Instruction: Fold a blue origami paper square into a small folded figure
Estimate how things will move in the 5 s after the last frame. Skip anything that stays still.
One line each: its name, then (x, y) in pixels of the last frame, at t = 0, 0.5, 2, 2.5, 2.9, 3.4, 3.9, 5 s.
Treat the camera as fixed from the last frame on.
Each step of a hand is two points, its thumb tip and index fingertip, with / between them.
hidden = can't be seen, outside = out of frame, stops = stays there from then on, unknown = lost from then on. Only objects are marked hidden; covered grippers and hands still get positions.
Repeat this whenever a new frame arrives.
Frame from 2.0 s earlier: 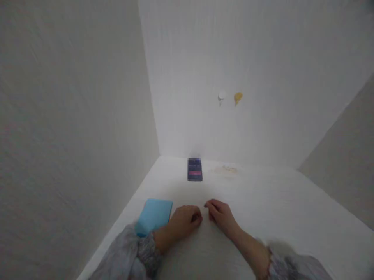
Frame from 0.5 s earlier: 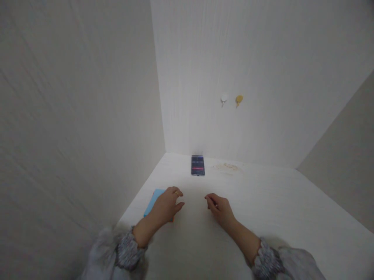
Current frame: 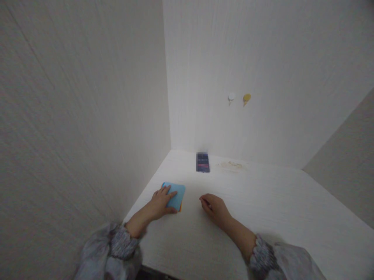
light blue origami paper: (174, 196) (172, 187) (212, 197) (209, 199) (208, 199) (207, 199) (208, 202) (212, 200)
left hand: (175, 213)/(177, 192) (173, 196)/(176, 186) (205, 204)/(207, 205) (200, 199)/(200, 199) (199, 197)/(199, 197) (198, 198)/(198, 195) (200, 199)/(202, 197) (207, 194)/(203, 187)
right hand: (203, 201)/(200, 204) (204, 200)/(202, 204) (219, 206)/(217, 208) (216, 200)/(218, 203) (215, 198)/(217, 200) (215, 198)/(215, 194) (216, 201)/(217, 200) (212, 197)/(216, 200)

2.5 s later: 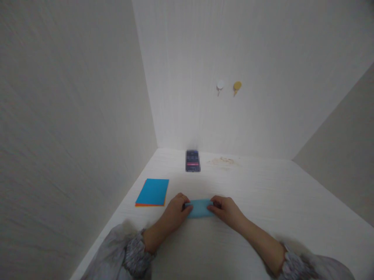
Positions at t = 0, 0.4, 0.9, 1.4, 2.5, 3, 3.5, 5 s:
light blue origami paper: (200, 208) (198, 208) (198, 208) (199, 211) (203, 211) (203, 210) (203, 210) (207, 213)
left hand: (190, 206)/(190, 207) (189, 205)/(189, 204) (188, 205)/(188, 201) (190, 207)/(192, 204) (197, 201)/(192, 192) (197, 200)/(192, 191) (196, 200)/(192, 192) (199, 204)/(194, 195)
right hand: (209, 206)/(212, 209) (207, 203)/(210, 205) (207, 203)/(207, 198) (209, 207)/(210, 205) (204, 204)/(208, 207) (205, 204)/(208, 206) (204, 203)/(208, 206) (205, 200)/(205, 203)

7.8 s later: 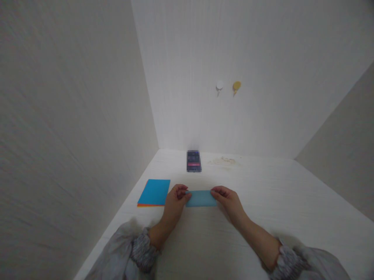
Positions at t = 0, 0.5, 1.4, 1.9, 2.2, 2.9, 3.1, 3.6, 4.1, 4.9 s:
light blue origami paper: (201, 198) (201, 201) (200, 206) (201, 205) (200, 206) (202, 203) (202, 203) (201, 203) stops
left hand: (191, 194)/(187, 188) (191, 196)/(188, 191) (190, 200)/(196, 200) (192, 206)/(199, 204) (190, 208)/(197, 203) (192, 209)/(200, 205) (192, 208)/(200, 206) (192, 208)/(199, 205) stops
right hand: (212, 192)/(211, 193) (212, 193)/(210, 196) (211, 198)/(210, 200) (212, 198)/(211, 199) (213, 199)/(211, 197) (193, 236)/(189, 209) (194, 234)/(191, 208) (199, 230)/(193, 210) (208, 228)/(201, 212) (222, 225)/(214, 213)

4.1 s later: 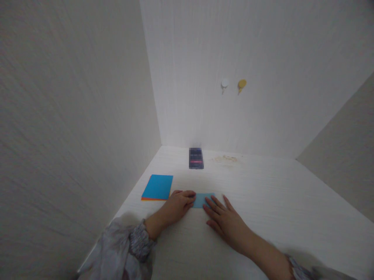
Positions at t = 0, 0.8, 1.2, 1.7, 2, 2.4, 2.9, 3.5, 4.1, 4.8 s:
light blue origami paper: (202, 201) (201, 201) (200, 200) (200, 202) (202, 202) (204, 202) (205, 198) (203, 193) (208, 200) (211, 198)
left hand: (194, 204)/(200, 200) (192, 203)/(198, 200) (194, 204)/(200, 201) (192, 207)/(195, 195) (188, 207)/(196, 192) (184, 205)/(194, 191) (196, 199)/(191, 205) (198, 194)/(198, 199) (204, 201)/(204, 201) (203, 202)/(198, 196)
right hand: (209, 223)/(202, 207) (222, 221)/(215, 209) (207, 218)/(199, 202) (211, 220)/(203, 203) (221, 219)/(211, 205) (220, 213)/(212, 206) (218, 210)/(214, 212) (211, 213)/(203, 209) (212, 212)/(209, 211) (209, 206)/(206, 207)

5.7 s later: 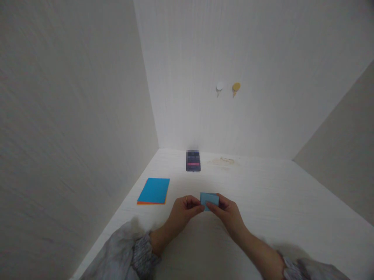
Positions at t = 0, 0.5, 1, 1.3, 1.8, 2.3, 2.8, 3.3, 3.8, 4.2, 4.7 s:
light blue origami paper: (209, 201) (207, 207) (208, 207) (208, 207) (208, 207) (209, 211) (210, 211) (211, 214) (213, 210) (214, 210) (213, 207)
left hand: (204, 208)/(200, 207) (203, 204)/(198, 201) (203, 205)/(198, 201) (203, 204)/(198, 201) (203, 204)/(199, 200) stops
right hand: (209, 203)/(208, 203) (209, 202)/(209, 204) (209, 201)/(211, 201) (209, 201)/(212, 201) (210, 201)/(213, 202) (207, 203)/(206, 206) (208, 202)/(207, 205) (207, 203)/(206, 205) (212, 198)/(210, 203) (212, 197)/(211, 202) (213, 194)/(212, 198)

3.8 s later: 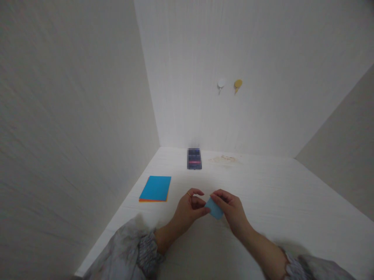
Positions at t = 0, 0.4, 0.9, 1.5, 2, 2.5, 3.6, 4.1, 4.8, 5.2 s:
light blue origami paper: (214, 208) (215, 208) (215, 204) (213, 200) (212, 201) (211, 202) (204, 195) (200, 203) stops
left hand: (211, 211)/(203, 196) (210, 208)/(199, 196) (211, 209)/(202, 195) (210, 206)/(204, 196) (208, 206)/(201, 197) (211, 209)/(202, 197) (196, 198)/(199, 198) (194, 201)/(200, 202) (197, 207)/(199, 205) (197, 211)/(198, 205)
right hand: (213, 195)/(212, 201) (213, 195)/(213, 199) (215, 192)/(214, 195) (214, 189)/(213, 192) (213, 190)/(212, 192) (214, 189)/(213, 191) (213, 195)/(211, 197) (207, 213)/(210, 217) (211, 216)/(206, 216) (210, 215)/(206, 216)

